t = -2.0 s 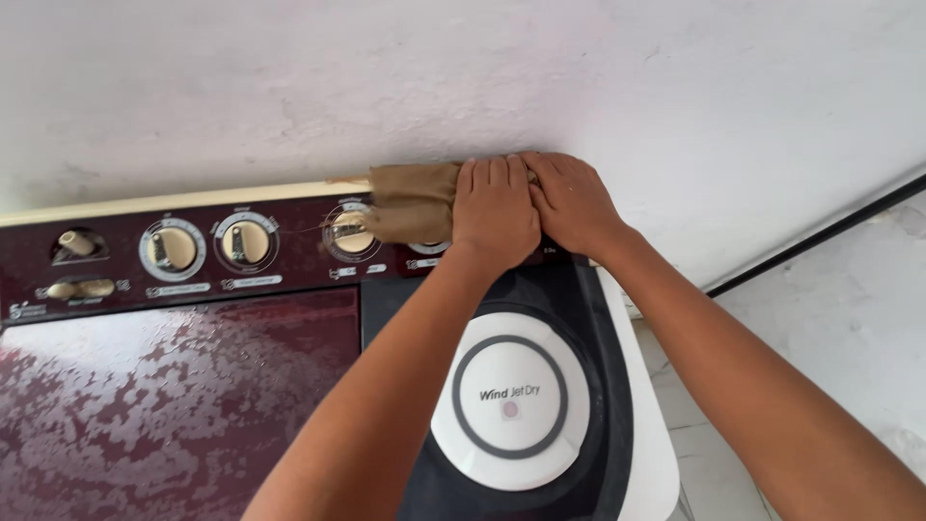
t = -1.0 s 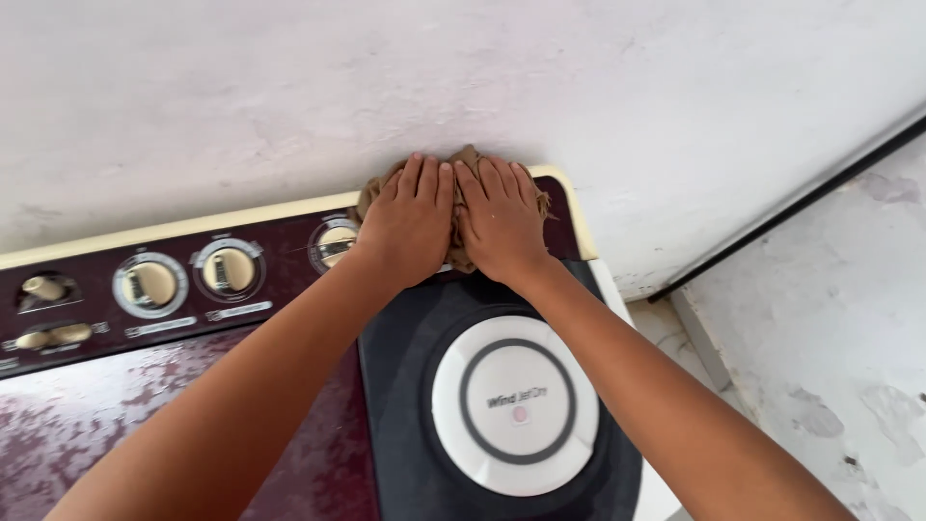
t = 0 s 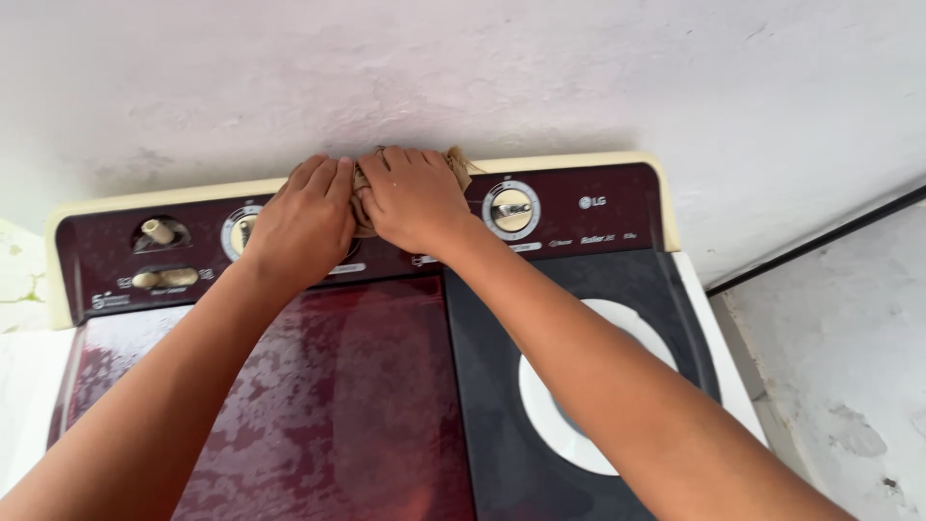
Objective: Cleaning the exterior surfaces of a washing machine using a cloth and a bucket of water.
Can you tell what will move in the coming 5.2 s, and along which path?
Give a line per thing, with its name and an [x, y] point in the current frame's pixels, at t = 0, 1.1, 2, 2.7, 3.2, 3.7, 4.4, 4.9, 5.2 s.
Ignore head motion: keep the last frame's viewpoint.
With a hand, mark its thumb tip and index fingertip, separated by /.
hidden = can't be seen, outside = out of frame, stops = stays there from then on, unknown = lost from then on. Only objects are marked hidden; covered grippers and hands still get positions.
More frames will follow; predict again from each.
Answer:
brown cleaning cloth: [368, 191] [140, 204] [304, 298] [528, 259] [534, 274] [537, 273] [380, 345] [331, 361] [311, 361]
cream spin timer knob: [509, 210] [509, 210] [509, 210] [509, 210] [519, 198] [525, 198] [535, 199] stops
left hand: [346, 207]/[345, 158] [105, 214]/[107, 173] [270, 379]/[275, 286] [509, 275]/[519, 203] [511, 276]/[517, 208] [507, 285]/[519, 229] [338, 374]/[354, 321] [292, 390]/[304, 332] [272, 378]/[280, 323]
right hand: [363, 193]/[364, 160] [125, 190]/[154, 185] [287, 362]/[294, 351] [517, 243]/[558, 150] [515, 240]/[489, 154] [476, 205]/[455, 190] [371, 279]/[380, 203] [293, 290]/[296, 207] [275, 295]/[277, 224]

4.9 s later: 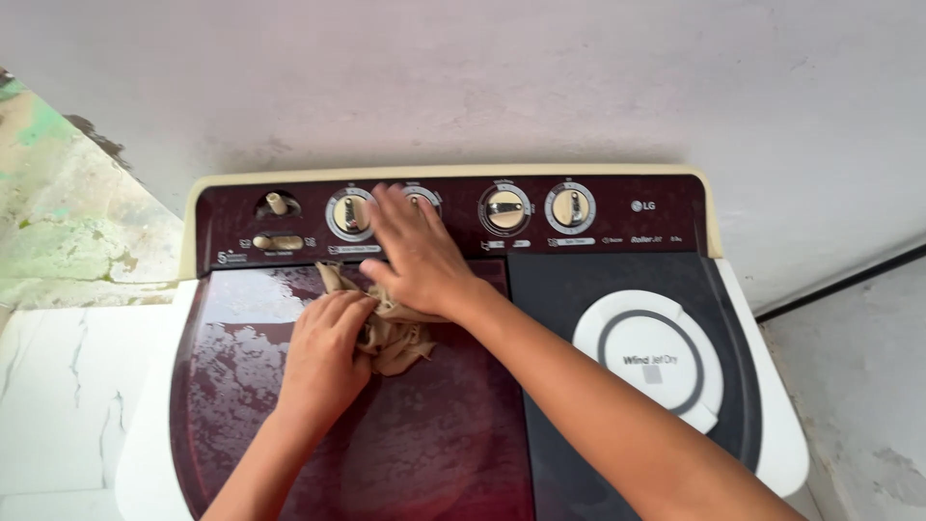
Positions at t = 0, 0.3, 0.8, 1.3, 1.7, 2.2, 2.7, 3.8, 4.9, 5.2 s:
brown cleaning cloth: [388, 327] [370, 326] [269, 262] [289, 346] [449, 421] [638, 369] [571, 361] [293, 322] [212, 339] [189, 381]
left hand: [354, 347]/[370, 298] [338, 336]/[351, 289] [268, 295]/[228, 225] [283, 393]/[242, 339] [440, 463]/[415, 399] [628, 392]/[626, 320] [538, 405]/[553, 353] [301, 348]/[291, 290] [180, 373]/[172, 332] [170, 422]/[162, 378]
right hand: [362, 264]/[372, 194] [345, 267]/[354, 208] [273, 301]/[259, 237] [311, 414]/[251, 349] [466, 494]/[446, 427] [645, 403]/[646, 350] [567, 426]/[563, 379] [278, 398]/[271, 322] [189, 417]/[171, 369] [181, 469]/[150, 417]

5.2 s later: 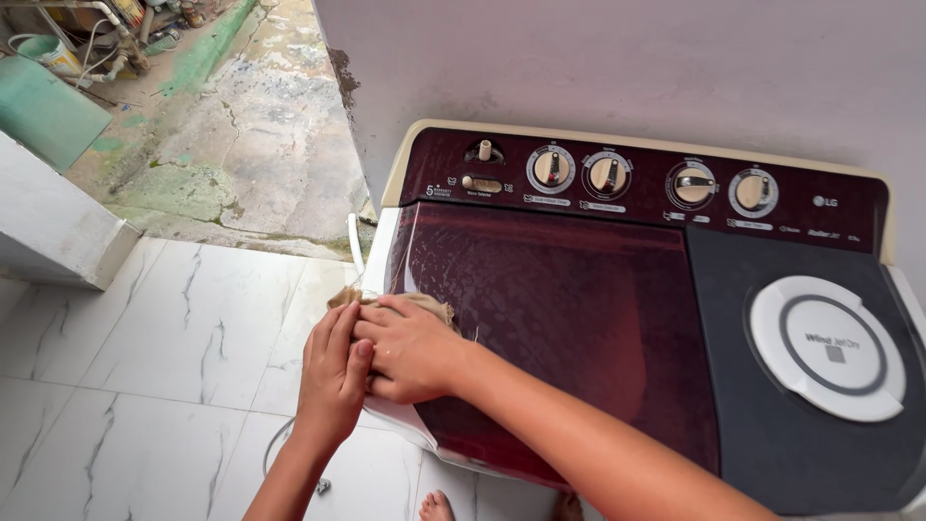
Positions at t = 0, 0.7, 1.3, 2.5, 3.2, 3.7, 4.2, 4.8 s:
brown cleaning cloth: [379, 311] outside outside outside outside outside outside outside
left hand: [362, 341]/[354, 305] outside/[307, 520] outside outside outside outside outside outside
right hand: [367, 383]/[344, 335] outside outside outside outside outside outside outside

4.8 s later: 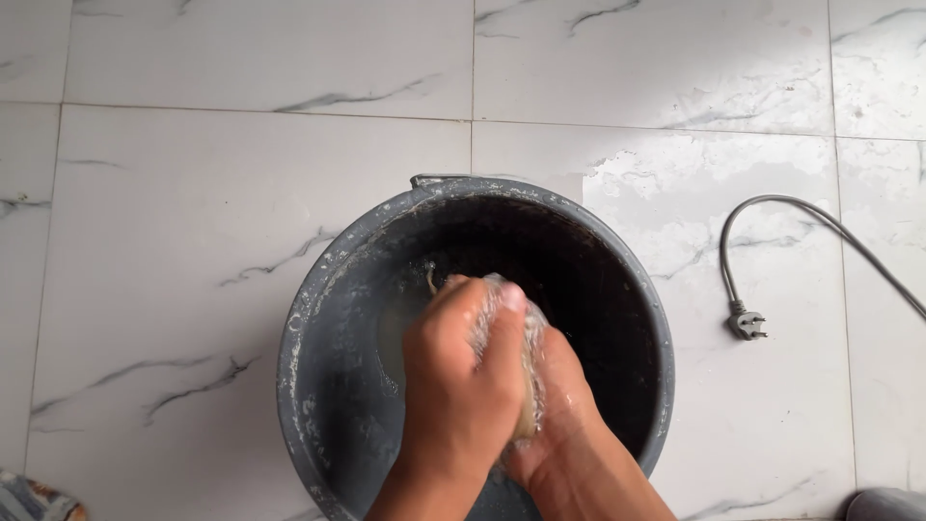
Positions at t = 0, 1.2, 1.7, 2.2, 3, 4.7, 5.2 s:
brown cleaning cloth: [521, 362] hidden hidden outside hidden hidden hidden
left hand: [522, 295]/[518, 320] [474, 316]/[501, 330] unknown
right hand: [500, 302]/[478, 314] [481, 381]/[518, 390] outside unknown

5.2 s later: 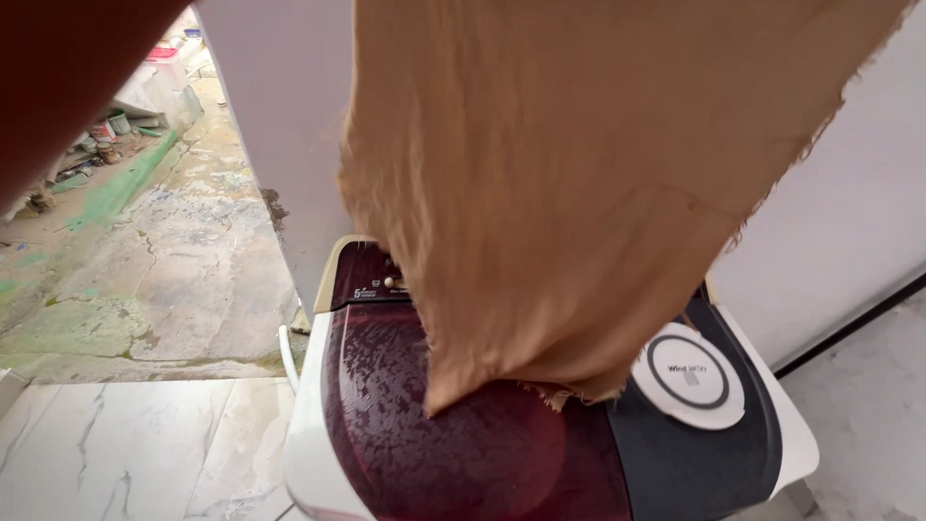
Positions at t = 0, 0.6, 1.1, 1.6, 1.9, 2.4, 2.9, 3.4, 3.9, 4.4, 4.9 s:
brown cleaning cloth: [555, 266] [531, 274] [492, 346] [487, 349] [481, 362] [499, 310] [479, 323] [441, 316] [369, 325] [328, 380] [401, 460]

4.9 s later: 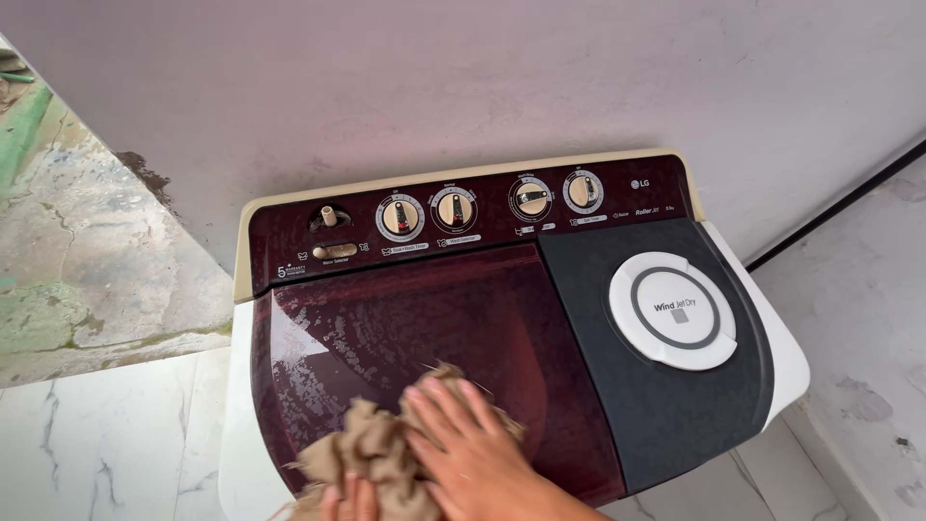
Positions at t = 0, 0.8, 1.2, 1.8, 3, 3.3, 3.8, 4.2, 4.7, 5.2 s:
brown cleaning cloth: [388, 456] [504, 367] [451, 280] [369, 288] [338, 449] [402, 484] [503, 444] [510, 378] [515, 305] [561, 258]
left hand: [376, 493]/[367, 484] [508, 396]/[500, 343] [447, 307]/[437, 260] [364, 324]/[340, 270] [345, 507]/[300, 441] [408, 515]/[400, 471] [518, 507]/[512, 425] [519, 415]/[515, 350] [524, 331]/[517, 280] [581, 278]/[560, 235]
right hand: [423, 488]/[413, 425] [546, 389]/[543, 326] [461, 289]/[488, 233] [382, 298]/[410, 236] [371, 472]/[373, 398] [439, 515]/[439, 456] [536, 474]/[546, 413] [547, 391]/[538, 336] [542, 313]/[539, 269] [591, 265]/[595, 219]

